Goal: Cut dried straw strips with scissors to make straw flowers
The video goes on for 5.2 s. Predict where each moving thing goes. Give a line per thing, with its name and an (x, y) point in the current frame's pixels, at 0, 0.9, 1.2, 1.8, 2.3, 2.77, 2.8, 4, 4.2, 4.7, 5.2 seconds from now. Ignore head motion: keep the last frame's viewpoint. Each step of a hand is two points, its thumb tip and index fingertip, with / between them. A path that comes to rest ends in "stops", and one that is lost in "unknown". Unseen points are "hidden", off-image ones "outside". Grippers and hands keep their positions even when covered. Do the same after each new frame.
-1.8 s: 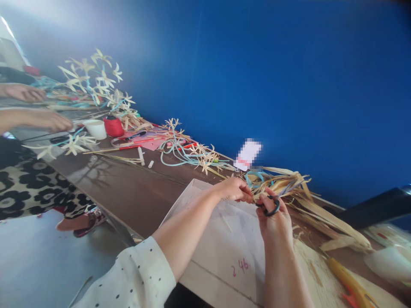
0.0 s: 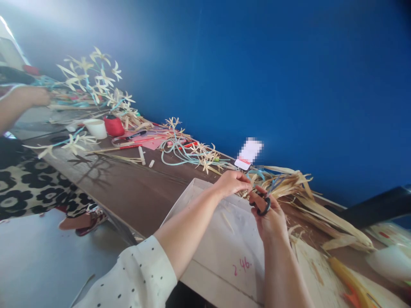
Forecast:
black-handled scissors: (263, 199) (273, 199) (273, 200) (275, 199) (277, 200) (252, 197) (252, 197) (278, 197) (278, 198) (274, 198) (271, 198)
small dried straw strip: (253, 185) (257, 190) (256, 196) (256, 192) (257, 192) (249, 177) (248, 177) (259, 189) (259, 187) (260, 185) (258, 181)
left hand: (253, 186)/(250, 185) (253, 189)/(252, 188) (251, 196)/(251, 195) (254, 195)/(252, 193) (255, 194)/(252, 194) (246, 179)/(245, 179) (246, 179)/(245, 179) (257, 185)/(254, 186) (258, 182)/(254, 183) (261, 185)/(257, 184) (262, 183)/(257, 185)
right hand: (254, 195)/(258, 187) (260, 194)/(264, 187) (262, 195)/(268, 187) (261, 195)/(266, 188) (263, 194)/(266, 189) (246, 195)/(243, 191) (246, 196)/(243, 191) (265, 193)/(271, 186) (263, 194)/(268, 186) (261, 193)/(265, 187) (259, 193)/(261, 187)

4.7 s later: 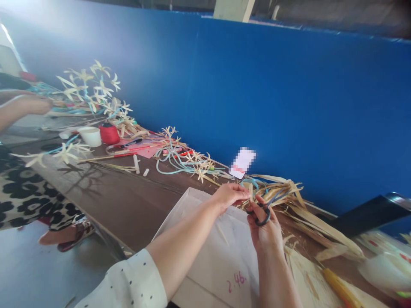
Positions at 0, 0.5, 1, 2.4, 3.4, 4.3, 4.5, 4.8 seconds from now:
black-handled scissors: (266, 208) (264, 208) (268, 213) (265, 208) (246, 209) (249, 209) stops
small dried straw strip: (252, 195) (251, 191) (257, 194) (254, 194) (243, 181) (248, 187) stops
left hand: (254, 194)/(250, 194) (254, 193)/(250, 195) (256, 197)/(260, 195) (253, 196)/(251, 194) (243, 182)/(242, 182) (246, 188)/(245, 188) stops
right hand: (253, 203)/(258, 196) (251, 203)/(254, 197) (259, 208)/(259, 203) (252, 204)/(257, 195) (239, 207)/(236, 200) stops

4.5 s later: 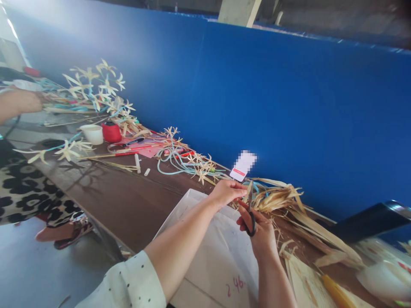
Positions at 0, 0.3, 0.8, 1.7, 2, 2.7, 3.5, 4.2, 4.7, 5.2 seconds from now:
small dried straw strip: (249, 192) (248, 192) (250, 188) (245, 185) (244, 185) stops
left hand: (247, 192)/(246, 191) (248, 192)/(245, 192) (248, 192)/(246, 191) (244, 185)/(243, 185) (244, 185)/(242, 185) (242, 181)/(240, 182) (243, 183)/(238, 182) (240, 183)/(240, 183) stops
right hand: (243, 210)/(240, 202) (243, 209)/(239, 204) (248, 206)/(244, 203) (240, 211)/(234, 204) (240, 212)/(234, 205) (240, 208)/(237, 208) (241, 208)/(236, 206) (236, 211)/(232, 205) stops

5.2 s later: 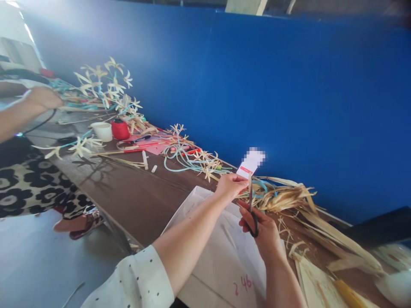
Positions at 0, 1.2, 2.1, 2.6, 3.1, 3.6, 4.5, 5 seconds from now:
black-handled scissors: (251, 210) (254, 209) (257, 207) (255, 208) (257, 208) (257, 209) (282, 212) (285, 213)
small dried straw strip: (250, 182) (252, 182) (253, 184) (251, 179) (253, 183) (253, 182) (253, 185) (264, 202)
left hand: (250, 182)/(249, 183) (251, 180)/(248, 180) (252, 180)/(248, 180) (252, 181)/(251, 181) (255, 184)/(253, 185) (255, 184)/(252, 184) (256, 188)/(254, 188) (264, 202)/(261, 200)
right hand: (243, 210)/(240, 204) (248, 208)/(244, 202) (250, 206)/(246, 203) (249, 207)/(245, 203) (250, 206)/(245, 203) (251, 207)/(246, 203) (266, 206)/(270, 197) (270, 207)/(275, 198)

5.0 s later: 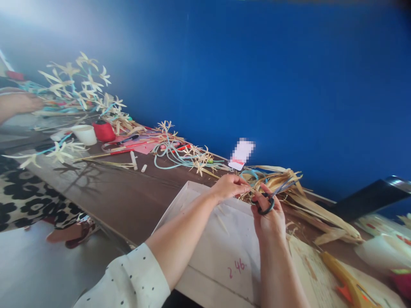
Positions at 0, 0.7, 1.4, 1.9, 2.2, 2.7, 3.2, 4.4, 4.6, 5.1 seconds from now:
black-handled scissors: (272, 197) (269, 196) (248, 197) (243, 197) (244, 197) (244, 198) (244, 197) (245, 197) (245, 198) (252, 200)
small dried straw strip: (252, 189) (254, 183) (243, 173) (241, 172) (241, 172) (241, 173) (242, 173) (243, 176) (242, 176) (244, 179)
left hand: (252, 188)/(250, 188) (255, 188)/(251, 188) (244, 177)/(243, 178) (240, 175)/(240, 176) (241, 175)/(241, 177) (241, 175)/(240, 176) (241, 177)/(240, 178) (244, 182)/(241, 182) stops
right hand: (258, 192)/(263, 184) (256, 193)/(260, 186) (244, 195)/(241, 189) (236, 197)/(234, 192) (237, 199)/(234, 193) (235, 199)/(234, 192) (237, 197)/(234, 192) (238, 197)/(236, 193) (237, 197)/(235, 193) (243, 195)/(243, 190)

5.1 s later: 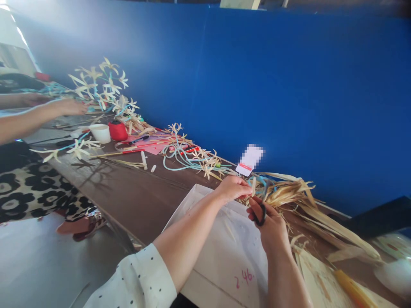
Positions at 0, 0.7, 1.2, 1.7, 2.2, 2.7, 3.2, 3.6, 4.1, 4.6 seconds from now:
black-handled scissors: (261, 208) (279, 207) (280, 208) (281, 208) (281, 207) (259, 207) (251, 207) stops
small dried straw strip: (254, 186) (258, 204) (261, 202) (260, 198) (259, 192) (250, 182) (247, 177) stops
left hand: (254, 191)/(251, 191) (256, 209)/(254, 207) (261, 204)/(256, 204) (255, 198)/(253, 197) (259, 190)/(257, 191) (249, 180)/(248, 181) (246, 176)/(245, 176) stops
right hand: (253, 202)/(252, 197) (265, 203)/(270, 194) (265, 202)/(272, 193) (267, 202)/(273, 194) (266, 201)/(271, 194) (253, 203)/(247, 197) (245, 207)/(240, 200) stops

